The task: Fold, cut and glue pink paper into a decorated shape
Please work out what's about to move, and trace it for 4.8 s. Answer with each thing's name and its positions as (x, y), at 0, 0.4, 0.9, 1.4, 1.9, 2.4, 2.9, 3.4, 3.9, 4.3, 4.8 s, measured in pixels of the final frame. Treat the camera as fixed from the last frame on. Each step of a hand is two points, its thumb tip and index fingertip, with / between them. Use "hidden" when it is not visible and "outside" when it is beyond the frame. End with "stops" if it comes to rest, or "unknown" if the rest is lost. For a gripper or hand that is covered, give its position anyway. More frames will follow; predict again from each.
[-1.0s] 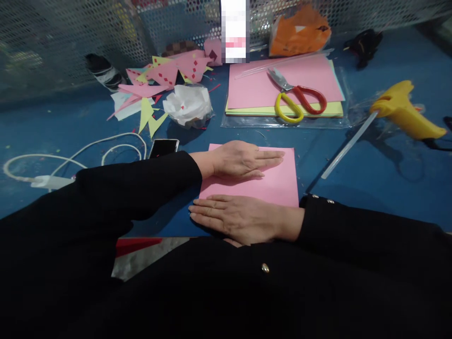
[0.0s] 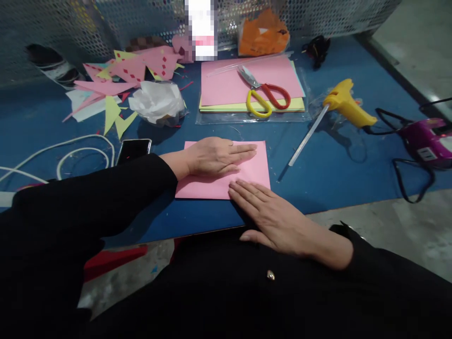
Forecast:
folded pink paper sheet: (223, 173) (222, 169) (226, 170) (224, 168) (209, 176) (212, 178) (216, 168) (215, 163) (220, 165) stops
left hand: (238, 168)/(255, 154) (254, 195)/(253, 167) (207, 224)/(194, 179) (238, 197)/(238, 188) (205, 210)/(214, 204) (213, 211)/(224, 203) (211, 175)/(207, 187) (206, 166)/(206, 172) (211, 159)/(207, 168) (211, 159)/(206, 164) (211, 157)/(207, 161)
right hand: (236, 242)/(228, 192) (256, 230)/(245, 196) (265, 222)/(250, 197) (261, 196)/(249, 193) (256, 186)/(246, 179) (261, 182)/(252, 180) (261, 179)/(257, 173) (261, 175)/(258, 173) (261, 174)/(260, 169) stops

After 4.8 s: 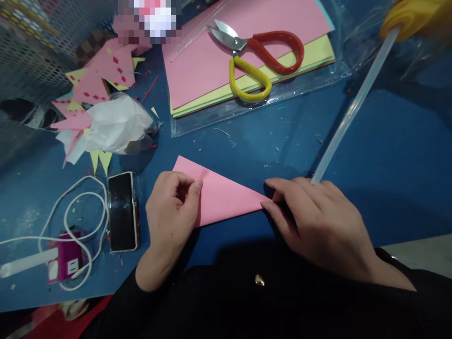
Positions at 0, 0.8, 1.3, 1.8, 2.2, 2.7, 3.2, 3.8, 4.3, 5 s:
folded pink paper sheet: (210, 193) (215, 194) (201, 192) (205, 193) (203, 193) (194, 194) (193, 195) (191, 195) (181, 197) (184, 207)
left hand: (198, 182)/(195, 188) (202, 191)/(213, 178) (245, 249)/(242, 191) (244, 245)/(247, 193) (248, 247)/(246, 193) (260, 253)/(247, 194) (264, 255)/(236, 190) (262, 241)/(214, 178) (256, 235)/(217, 180) (276, 265)/(253, 212)
right hand: (267, 197)/(267, 185) (267, 198)/(267, 184) (271, 198)/(268, 186) (283, 228)/(276, 205) (272, 248)/(265, 210) (268, 260)/(252, 215) (266, 250)/(251, 215) (262, 250)/(251, 215) (230, 245)/(220, 188) (222, 256)/(211, 175)

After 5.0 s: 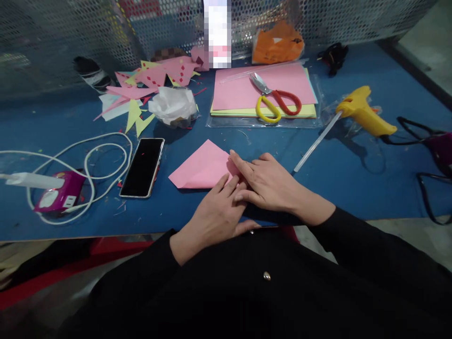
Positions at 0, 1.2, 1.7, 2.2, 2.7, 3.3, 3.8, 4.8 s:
folded pink paper sheet: (207, 168) (208, 170) (209, 169) (215, 164) (216, 164) (214, 168) (214, 167) (222, 164)
left hand: (260, 226)/(251, 189) (236, 226)/(224, 185) (237, 227)/(228, 185) (249, 225)/(245, 177) (256, 228)/(252, 179) (246, 229)/(234, 187) (231, 224)/(219, 183) (256, 223)/(254, 186)
right hand: (230, 199)/(231, 154) (229, 203)/(230, 161) (241, 228)/(245, 183) (243, 229)/(245, 185) (249, 222)/(251, 184) (249, 221)/(252, 186) (248, 221)/(250, 186) (263, 217)/(259, 184)

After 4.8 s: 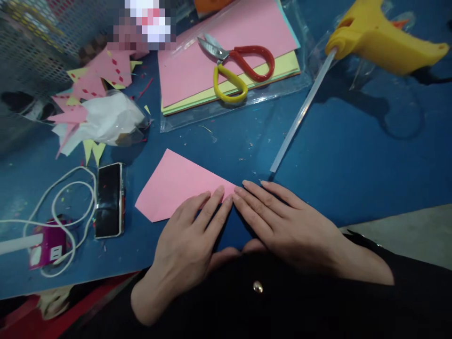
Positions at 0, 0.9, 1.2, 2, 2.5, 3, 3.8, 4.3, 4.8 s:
folded pink paper sheet: (180, 186) (166, 194) (153, 192) (140, 164) (154, 162) (149, 163) (132, 131) (133, 133) (139, 133)
red and yellow handled scissors: (230, 63) (230, 63) (230, 63) (230, 63) (230, 63) (230, 63) (230, 63) (223, 73) outside
left hand: (239, 246)/(230, 198) (161, 225)/(163, 216) (139, 214)/(156, 203) (102, 135)/(117, 141) (90, 146)/(111, 153) (82, 141)/(99, 155) (143, 135)/(143, 132) (145, 137)/(144, 134) (146, 138)/(147, 134)
right hand: (241, 244)/(233, 198) (202, 209)/(199, 201) (180, 198)/(186, 191) (172, 80)/(188, 77) (184, 115)/(217, 123) (189, 117)/(214, 131) (177, 119)/(200, 132) (222, 89)/(226, 73) (200, 30)/(214, 25)

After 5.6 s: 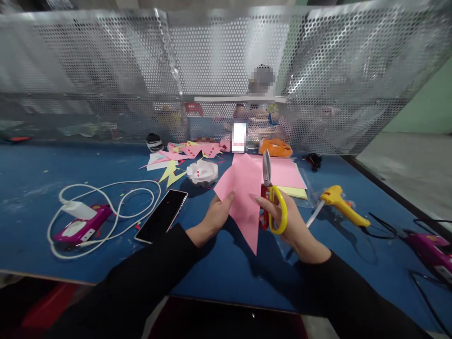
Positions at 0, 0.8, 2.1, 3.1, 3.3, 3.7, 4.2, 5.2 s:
folded pink paper sheet: (242, 195) (245, 194) (232, 180) (203, 168) (193, 169) (192, 171) (198, 172) (192, 167)
red and yellow handled scissors: (270, 194) (281, 191) (284, 196) (274, 199) (263, 208) (260, 217) (263, 215) (261, 220)
left hand: (237, 192)/(235, 188) (252, 206)/(247, 199) (246, 199)/(242, 197) (231, 182)/(226, 185) (219, 177)/(216, 178) (220, 176)/(215, 178) (225, 180)/(219, 182) (227, 179)/(222, 182)
right hand: (252, 197)/(260, 193) (263, 191)/(271, 182) (263, 192)/(269, 186) (269, 202)/(255, 195) (274, 215)/(245, 209) (267, 222)/(241, 221) (264, 221)/(254, 236) (260, 224)/(242, 223)

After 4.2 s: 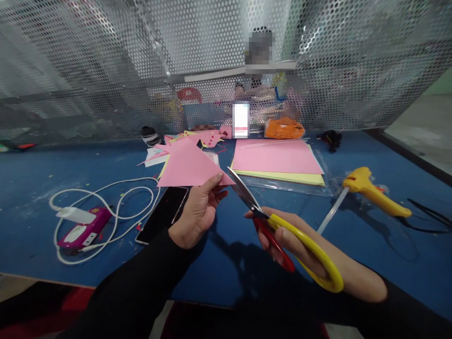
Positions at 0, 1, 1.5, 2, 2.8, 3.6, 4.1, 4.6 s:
folded pink paper sheet: (191, 167) (183, 162) (182, 160) (182, 159) (184, 157) (197, 161) (201, 163) (201, 162)
left hand: (224, 173)/(218, 176) (225, 172)/(221, 175) (226, 173)/(222, 176) (225, 172)/(221, 176) (224, 171)/(218, 174) (232, 178)/(226, 185) (237, 182)/(231, 190) (238, 182)/(232, 190)
right hand: (274, 229)/(262, 240) (268, 229)/(247, 222) (261, 227)/(247, 224) (258, 228)/(247, 226) (258, 235)/(249, 228) (257, 233)/(253, 231) (256, 231)/(252, 228) (257, 229)/(249, 225)

